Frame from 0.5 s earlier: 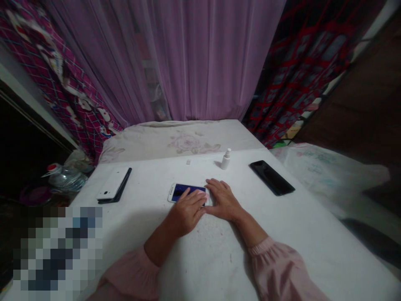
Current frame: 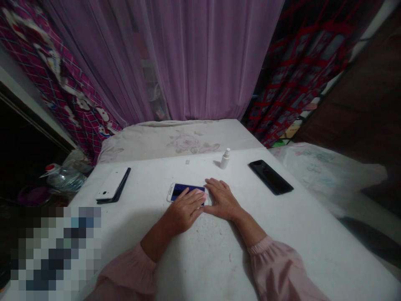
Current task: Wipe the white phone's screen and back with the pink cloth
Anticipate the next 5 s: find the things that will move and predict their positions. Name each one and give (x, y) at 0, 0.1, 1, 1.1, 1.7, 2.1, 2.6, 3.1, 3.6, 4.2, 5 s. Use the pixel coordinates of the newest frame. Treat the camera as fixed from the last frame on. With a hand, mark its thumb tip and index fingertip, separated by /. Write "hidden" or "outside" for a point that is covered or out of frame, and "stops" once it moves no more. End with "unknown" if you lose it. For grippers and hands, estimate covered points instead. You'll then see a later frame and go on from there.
pink cloth: (200, 195) (200, 198) (195, 199) (196, 198) (170, 195) (172, 184) (168, 190) (172, 182) (166, 196) (170, 185) (170, 187)
left hand: (201, 211)/(207, 199) (199, 214)/(207, 202) (194, 215)/(202, 201) (198, 216)/(206, 203) (169, 210)/(176, 196) (174, 195)/(176, 184) (172, 203)/(175, 190) (177, 192)/(177, 183) (172, 210)/(174, 196) (175, 196)/(177, 185) (174, 198)/(176, 187)

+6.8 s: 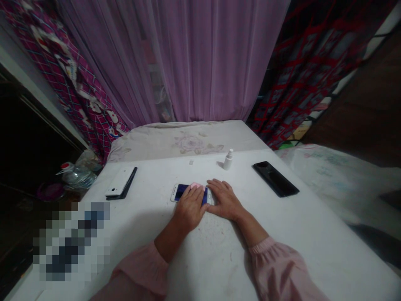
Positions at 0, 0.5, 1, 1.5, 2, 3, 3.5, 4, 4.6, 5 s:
pink cloth: (196, 186) (180, 188) (195, 201) (184, 195) (184, 201) (200, 195) (181, 185) (196, 192) (189, 192) (178, 185)
left hand: (208, 204)/(206, 189) (187, 204)/(188, 191) (204, 222)/(206, 204) (194, 211)/(194, 195) (193, 218)/(194, 201) (207, 211)/(210, 199) (191, 197)/(191, 187) (204, 207)/(204, 193) (197, 207)/(197, 193) (188, 195)/(187, 183)

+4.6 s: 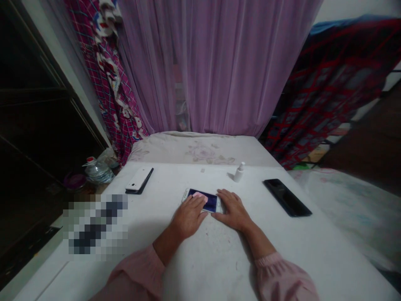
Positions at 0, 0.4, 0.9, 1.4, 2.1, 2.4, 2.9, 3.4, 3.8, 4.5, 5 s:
pink cloth: (200, 196) (189, 188) (192, 194) (194, 195) (192, 194) (189, 191) (194, 196) (196, 199) (204, 193) (208, 195) (206, 200)
left hand: (206, 211)/(207, 199) (199, 199)/(198, 189) (203, 210)/(201, 196) (203, 211)/(201, 196) (203, 210)/(202, 195) (202, 206)/(199, 191) (205, 207)/(201, 194) (209, 213)/(205, 199) (213, 207)/(212, 194) (217, 208)/(218, 199) (214, 215)/(216, 205)

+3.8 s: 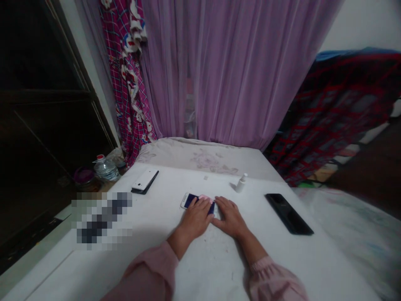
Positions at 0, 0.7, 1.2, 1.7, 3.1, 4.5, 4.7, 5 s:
pink cloth: (206, 200) (210, 202) (207, 207) (192, 197) (182, 198) (203, 214) (207, 217) (206, 220)
left hand: (213, 215)/(213, 202) (218, 217)/(219, 207) (214, 223)/(217, 213) (197, 210)/(200, 201) (181, 198)/(183, 196) (198, 206)/(192, 191) (202, 217)/(201, 202) (198, 217)/(201, 218)
right hand: (211, 218)/(213, 201) (212, 219)/(212, 201) (210, 221)/(212, 202) (209, 223)/(212, 202) (210, 226)/(211, 203) (209, 208)/(211, 194) (209, 218)/(208, 207) (211, 217)/(209, 213)

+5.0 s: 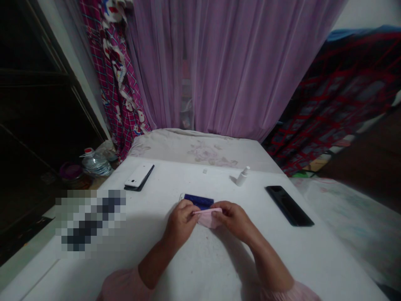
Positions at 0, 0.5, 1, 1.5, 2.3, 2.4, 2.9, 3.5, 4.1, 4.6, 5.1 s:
pink cloth: (207, 217) (206, 215) (207, 218) (212, 200) (214, 202) (215, 203) (215, 200) (217, 202) (216, 196) (210, 194) (215, 195)
left hand: (199, 214)/(202, 214) (204, 216)/(201, 211) (196, 218)/(202, 215) (188, 215)/(183, 195) (198, 216)/(194, 195) (198, 216)/(194, 195) (198, 215)/(194, 196) (197, 215)/(194, 195) (197, 215)/(193, 195) (189, 215)/(188, 196) (191, 215)/(189, 195)
right hand: (213, 214)/(210, 209) (211, 216)/(209, 210) (215, 208)/(209, 204) (220, 209)/(215, 204) (219, 213)/(210, 202) (219, 216)/(212, 204) (216, 214)/(212, 202) (217, 215)/(213, 202) (217, 206)/(212, 195) (212, 204)/(207, 194) (217, 206)/(212, 194)

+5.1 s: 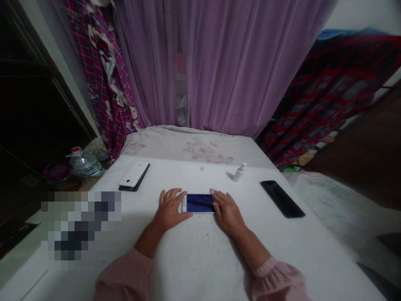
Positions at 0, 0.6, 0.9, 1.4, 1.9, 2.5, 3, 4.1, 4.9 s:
pink cloth: (213, 192) (214, 206) (217, 207) (211, 209) (208, 208) (206, 191) (202, 194) (191, 192) (199, 208)
right hand: (215, 203)/(210, 191) (215, 223)/(209, 207) (219, 223)/(212, 208) (213, 224)/(207, 210) (211, 224)/(204, 210) (208, 203)/(203, 190) (204, 207)/(200, 194) (191, 205)/(187, 192) (202, 226)/(194, 213)

